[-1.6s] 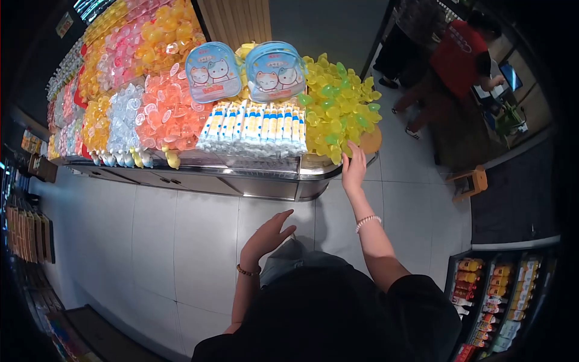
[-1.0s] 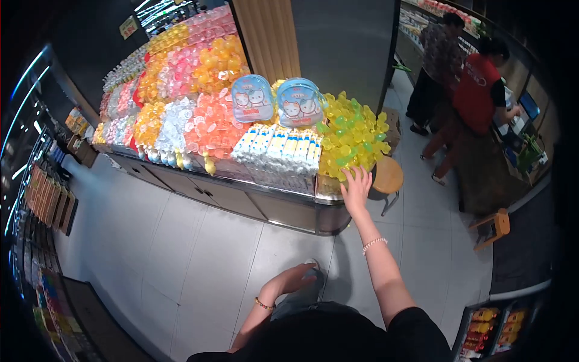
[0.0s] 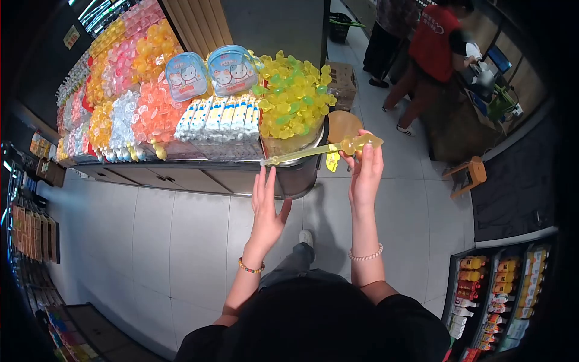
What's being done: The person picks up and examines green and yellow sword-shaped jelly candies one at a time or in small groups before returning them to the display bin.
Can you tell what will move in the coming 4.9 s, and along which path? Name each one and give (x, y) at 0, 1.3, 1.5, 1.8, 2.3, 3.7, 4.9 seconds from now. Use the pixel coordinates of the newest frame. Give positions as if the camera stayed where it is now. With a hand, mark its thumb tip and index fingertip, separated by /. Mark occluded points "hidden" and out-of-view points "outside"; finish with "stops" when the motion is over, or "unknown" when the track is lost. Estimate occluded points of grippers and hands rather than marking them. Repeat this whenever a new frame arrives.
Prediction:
yellow sword-shaped jelly candy: (333, 148) (310, 116) hidden hidden hidden hidden hidden
right hand: (367, 142)/(361, 131) (306, 126)/(302, 112) (311, 134)/(303, 122) (308, 132)/(299, 120) (296, 134)/(297, 116) (302, 104)/(299, 90) (307, 101)/(313, 92)

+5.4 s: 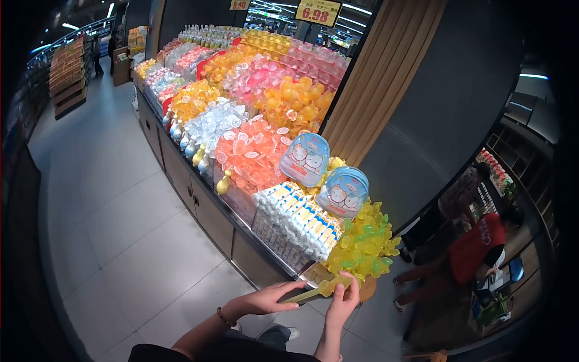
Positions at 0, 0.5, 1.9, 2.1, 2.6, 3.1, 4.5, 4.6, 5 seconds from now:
yellow sword-shaped jelly candy: (320, 290) (337, 278) (378, 262) (381, 260) hidden hidden hidden hidden hidden
left hand: (297, 299)/(304, 279) (301, 297)/(305, 281) (290, 317)/(292, 304) (290, 318)/(292, 304) (294, 315)/(296, 300) (297, 309)/(301, 295) unknown
right hand: (340, 282)/(346, 272) (353, 275)/(373, 261) (377, 260)/(388, 256) (378, 260)/(389, 255) (367, 260)/(375, 250) (360, 260)/(371, 253) (355, 277)/(359, 274) (356, 271)/(358, 270) (363, 272)/(361, 271)

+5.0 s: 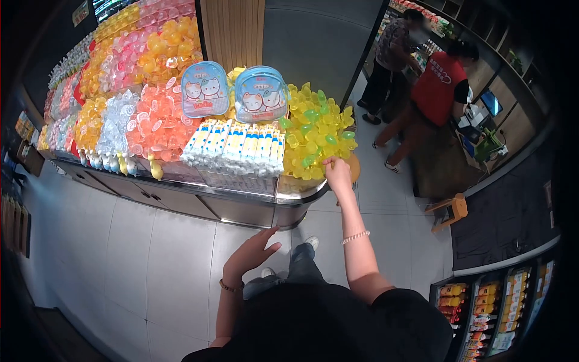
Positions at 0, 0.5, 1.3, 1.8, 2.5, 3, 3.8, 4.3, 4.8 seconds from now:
yellow sword-shaped jelly candy: (329, 162) (370, 129) (344, 114) hidden hidden hidden hidden hidden hidden
yellow sword-shaped jelly candy: hidden hidden hidden hidden hidden hidden (298, 138) (320, 136) (287, 169)
left hand: (279, 243)/(277, 226) (276, 230)/(275, 214) (283, 217)/(282, 203) (284, 224)/(284, 210) (262, 242)/(261, 229) (260, 247)/(258, 232) (263, 252)/(261, 237) (259, 229)/(249, 204) (263, 212)/(264, 198)
right hand: (328, 162)/(326, 162) (383, 142)/(384, 132) (335, 115)/(339, 118) (306, 157)/(304, 144) (313, 158)/(315, 145) (308, 159)/(309, 143) (295, 146)/(293, 136) (326, 142)/(334, 129) (303, 156)/(305, 134)

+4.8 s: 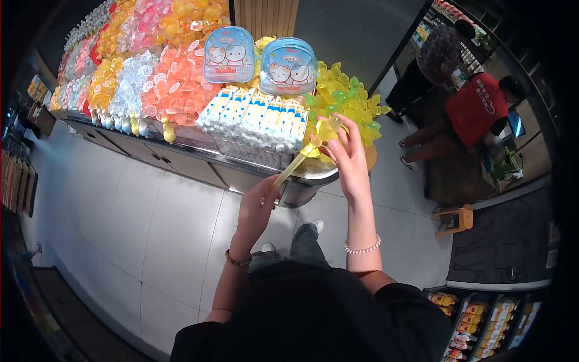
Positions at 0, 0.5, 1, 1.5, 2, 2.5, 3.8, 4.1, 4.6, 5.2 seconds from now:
yellow sword-shaped jelly candy: (309, 149) (357, 104) hidden hidden hidden hidden hidden hidden hidden hidden
green sword-shaped jelly candy: hidden hidden hidden hidden (322, 90) (290, 171) (317, 98) hidden hidden hidden
left hand: (277, 191)/(280, 176) (258, 185)/(257, 170) (251, 192)/(250, 178) (226, 206)/(225, 194) (242, 198)/(243, 185) (273, 217)/(277, 192) (248, 201)/(246, 183) (239, 206)/(238, 189) (228, 210)/(226, 195) (253, 203)/(252, 188)
right hand: (330, 139)/(334, 116) (363, 101)/(380, 85) (319, 125)/(321, 109) (300, 110)/(311, 95) (315, 91)/(321, 81) (318, 130)/(291, 122) (314, 97)/(321, 90) (310, 103)/(312, 92) (315, 107)/(315, 93) (350, 117)/(344, 110)

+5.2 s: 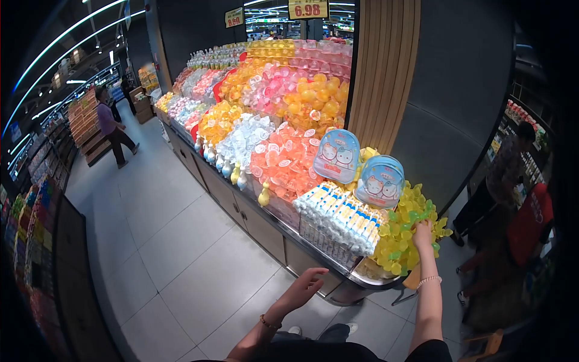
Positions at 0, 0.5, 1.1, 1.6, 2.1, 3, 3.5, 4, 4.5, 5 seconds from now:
yellow sword-shaped jelly candy: hidden (423, 228) (433, 222) (368, 270) (420, 239) (429, 221) hidden hidden hidden hidden
green sword-shaped jelly candy: hidden hidden hidden hidden hidden hidden hidden hidden (421, 219) (433, 216)
left hand: (323, 282)/(326, 271) (310, 280)/(312, 268) (316, 278)/(319, 266) (346, 293)/(353, 271) (338, 270)/(342, 248) (338, 274)/(341, 259) (335, 275)/(341, 260) (332, 275)/(338, 260) (337, 275)/(343, 261) (340, 276)/(347, 261)
right hand: (418, 235)/(414, 228) (419, 235)/(421, 229) (435, 219)/(439, 218) (407, 247)/(392, 250) (440, 233)/(444, 225) (425, 224)/(433, 216) (414, 235)/(421, 221) (417, 228)/(424, 215) (419, 226)/(420, 217) (433, 219)/(439, 209)

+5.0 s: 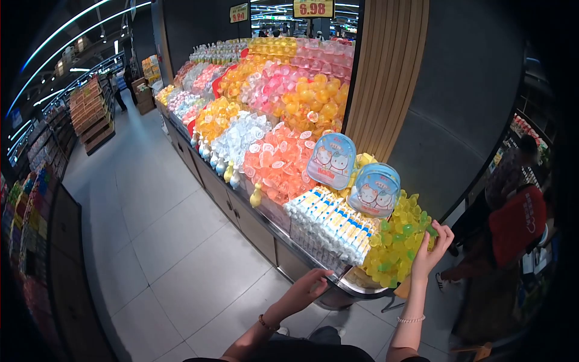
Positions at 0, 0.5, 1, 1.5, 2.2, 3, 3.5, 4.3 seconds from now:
green sword-shaped jelly candy: (427, 232) (357, 271) (397, 248) (419, 236) (409, 243) hidden hidden hidden
green sword-shaped jelly candy: hidden hidden hidden hidden hidden hidden (413, 252) (368, 283)
left hand: (324, 287)/(333, 272) (333, 295)/(338, 291) (322, 281)/(326, 260) (323, 277)/(330, 266) (330, 285)/(337, 275) (320, 293)/(328, 283) (310, 297)/(317, 289) (317, 299)/(321, 278)
right hand: (427, 235)/(433, 225) (375, 262)/(388, 242) (420, 242)/(438, 228) (415, 235)/(427, 225) (403, 242)/(414, 235) (396, 240)/(406, 230) (409, 252)/(414, 248) (388, 281)/(400, 270)

